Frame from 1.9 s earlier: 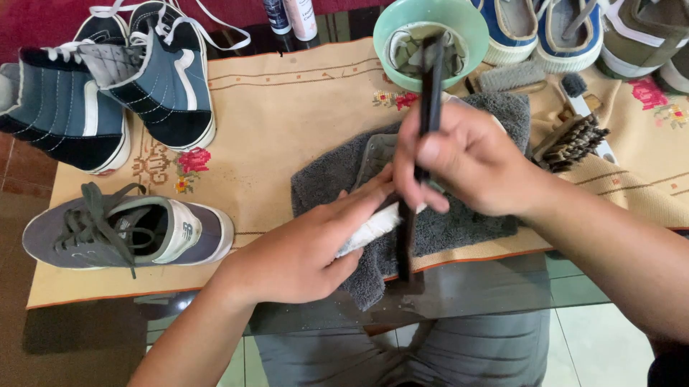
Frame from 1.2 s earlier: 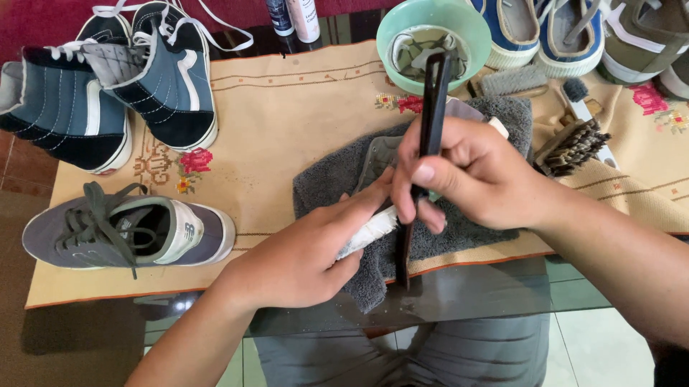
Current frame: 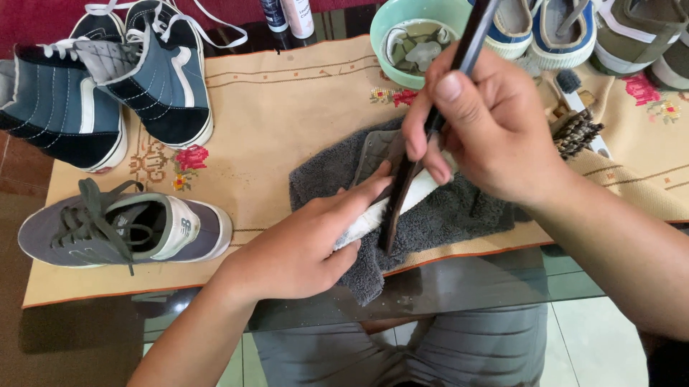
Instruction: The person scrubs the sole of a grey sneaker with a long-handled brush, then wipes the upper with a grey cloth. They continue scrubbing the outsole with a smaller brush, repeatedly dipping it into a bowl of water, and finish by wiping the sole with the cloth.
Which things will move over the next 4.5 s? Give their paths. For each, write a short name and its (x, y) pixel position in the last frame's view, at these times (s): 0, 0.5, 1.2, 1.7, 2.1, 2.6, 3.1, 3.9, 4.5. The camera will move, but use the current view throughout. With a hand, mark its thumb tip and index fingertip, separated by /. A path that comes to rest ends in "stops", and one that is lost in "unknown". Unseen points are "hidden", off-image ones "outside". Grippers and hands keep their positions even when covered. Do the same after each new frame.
long-handled black brush: (434, 120) (436, 116) (415, 148) (420, 138) (416, 147) (410, 170) (428, 146) (413, 172) (421, 153)
right hand: (442, 82)/(432, 90) (437, 75)/(437, 92) (407, 125)/(411, 142) (423, 116)/(413, 121) (412, 134)/(407, 142) (407, 165)/(403, 168) (422, 133)/(424, 144) (405, 184)/(400, 184) (424, 149)/(410, 143)

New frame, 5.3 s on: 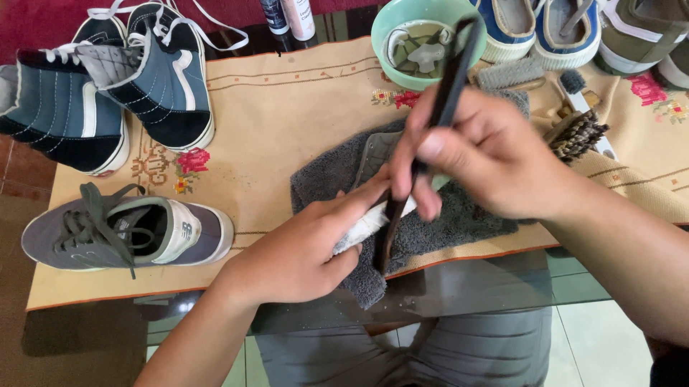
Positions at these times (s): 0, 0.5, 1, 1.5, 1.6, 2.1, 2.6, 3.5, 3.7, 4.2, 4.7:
grey sneaker without laces: (390, 183) (394, 184) (387, 181) (392, 179) (396, 179) (400, 180) stops
long-handled black brush: (427, 148) (428, 153) (418, 173) (431, 155) (451, 129) (449, 133) (449, 134) (455, 114) (440, 146) (444, 137) (450, 126)
right hand: (427, 144)/(416, 140) (428, 151)/(416, 142) (416, 177)/(404, 170) (433, 158)/(422, 152) (450, 126)/(441, 125) (449, 128)/(433, 130) (443, 133)/(438, 144) (468, 87)/(451, 88) (439, 144)/(433, 149) (442, 132)/(438, 144) (450, 118)/(440, 127)

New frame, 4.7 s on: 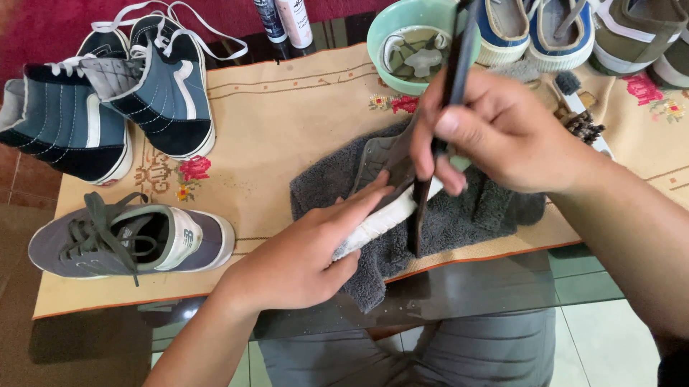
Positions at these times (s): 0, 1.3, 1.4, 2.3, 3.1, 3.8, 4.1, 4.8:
long-handled black brush: (441, 129) (469, 97) (452, 139) (487, 77) (478, 83) (488, 64) (482, 73) (492, 66)
right hand: (440, 122)/(432, 130) (473, 59)/(462, 65) (455, 112)/(446, 118) (484, 35)/(484, 59) (473, 45)/(471, 65) (478, 19)/(472, 65) (472, 41)/(475, 60) (479, 23)/(470, 66)

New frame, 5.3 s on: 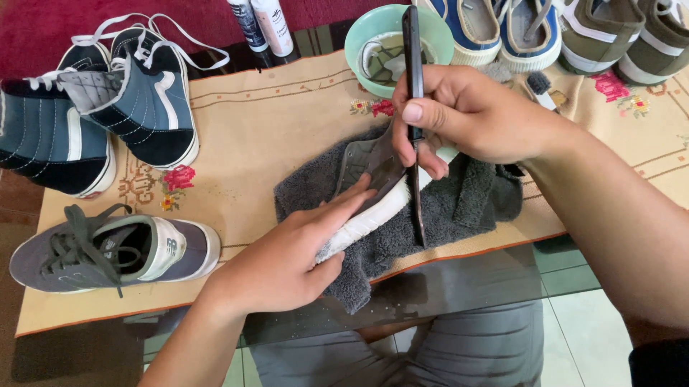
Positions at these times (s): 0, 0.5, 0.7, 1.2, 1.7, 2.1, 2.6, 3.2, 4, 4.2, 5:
grey sneaker without laces: (385, 176) (384, 175) (387, 172) (384, 173) (384, 167) (373, 141) (342, 98) (349, 114) (329, 110) (330, 103) (347, 113)
long-handled black brush: (415, 127) hidden (437, 78) hidden (529, 30) (579, 53) (599, 113) stops
dark grey cloth: (401, 203) (401, 203) (401, 203) (401, 203) (401, 203) (401, 203) (403, 189) (403, 180) (370, 216) (371, 216) (383, 213)
left hand: (341, 253)/(372, 189) (340, 251)/(372, 186) (342, 250)/(372, 188) (341, 251)/(373, 188) (330, 244)/(356, 175) (321, 234)/(333, 158) (319, 202)/(319, 143) (334, 207)/(355, 159) (327, 227)/(330, 147) (327, 228)/(325, 144) (327, 202)/(345, 155)
right hand: (408, 111)/(410, 125) (407, 96)/(412, 109) (446, 43)/(445, 56) (418, 81)/(424, 94) outside/(510, 43) (535, 66)/(544, 62) (463, 130)/(500, 101) (434, 69)/(444, 56) (343, 237)/(337, 217) (356, 247)/(340, 227) (384, 138)/(381, 121)

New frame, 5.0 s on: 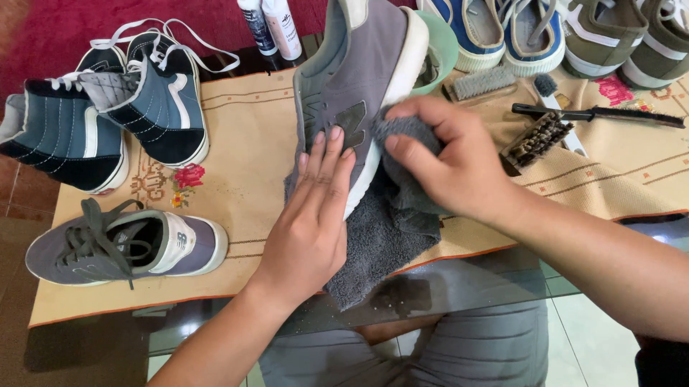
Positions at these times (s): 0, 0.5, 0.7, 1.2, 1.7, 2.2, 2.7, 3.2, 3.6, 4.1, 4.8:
grey sneaker without laces: (353, 113) (340, 106) (347, 103) (354, 106) (362, 108) (371, 116) (373, 119) (358, 117) (353, 112) (361, 106) (362, 120)
dark grey cloth: (388, 210) (379, 214) (381, 215) (379, 216) (378, 220) (396, 203) (411, 182) (394, 202) (378, 220) (370, 229) (406, 193)
left hand: (333, 200)/(351, 154) (322, 224)/(338, 149) (325, 227)/(339, 150) (332, 210)/(348, 155) (334, 208)/(354, 160) (339, 209)/(367, 169) (351, 206)/(370, 170) (333, 204)/(357, 162) (329, 202)/(349, 158) (326, 206)/(351, 155) (340, 200)/(362, 164)
right hand: (390, 138)/(387, 122) (345, 246)/(338, 230) (349, 245)/(344, 231) (351, 232)/(359, 214) (374, 178)/(390, 167) (421, 87)/(438, 93) (469, 28)/(487, 41) (413, 102)/(416, 89) (377, 171)/(376, 156) (383, 212)/(374, 207) (432, 83)/(427, 82)

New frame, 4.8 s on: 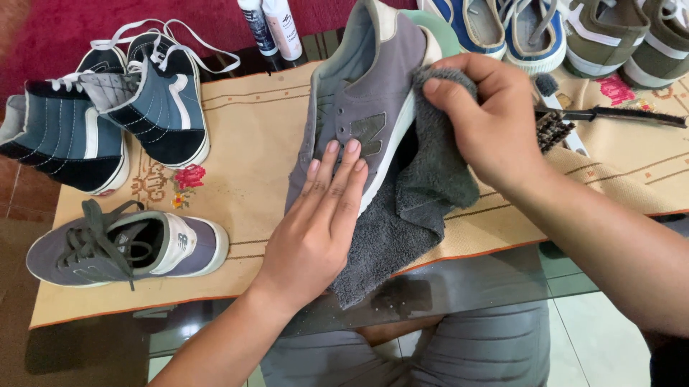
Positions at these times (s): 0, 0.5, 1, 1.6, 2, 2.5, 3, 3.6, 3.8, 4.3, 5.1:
grey sneaker without laces: (364, 120) (345, 112) (353, 100) (349, 95) (321, 87) (209, 89) (252, 87) (269, 87) (289, 87) (376, 97) (403, 108)
dark grey cloth: (409, 193) (383, 220) (382, 222) (410, 196) (411, 196) (362, 205) (368, 197) (377, 222) (380, 222) (393, 230) (403, 229)
left hand: (341, 200)/(364, 164) (335, 198)/(344, 153) (332, 204)/(341, 150) (335, 200)/(308, 144) (323, 196)/(281, 141) (273, 186)/(185, 152) (289, 182)/(226, 143) (298, 181)/(241, 133) (307, 184)/(263, 135) (333, 203)/(340, 159) (344, 214)/(364, 178)
right hand: (434, 83)/(429, 82) (356, 205)/(356, 187) (378, 240)/(372, 238) (437, 117)/(448, 80) (409, 178)/(395, 155) (372, 221)/(326, 181) (361, 240)/(337, 228) (383, 214)/(361, 184) (403, 156)/(397, 135) (400, 162)/(417, 143) (519, 11)/(490, 18)

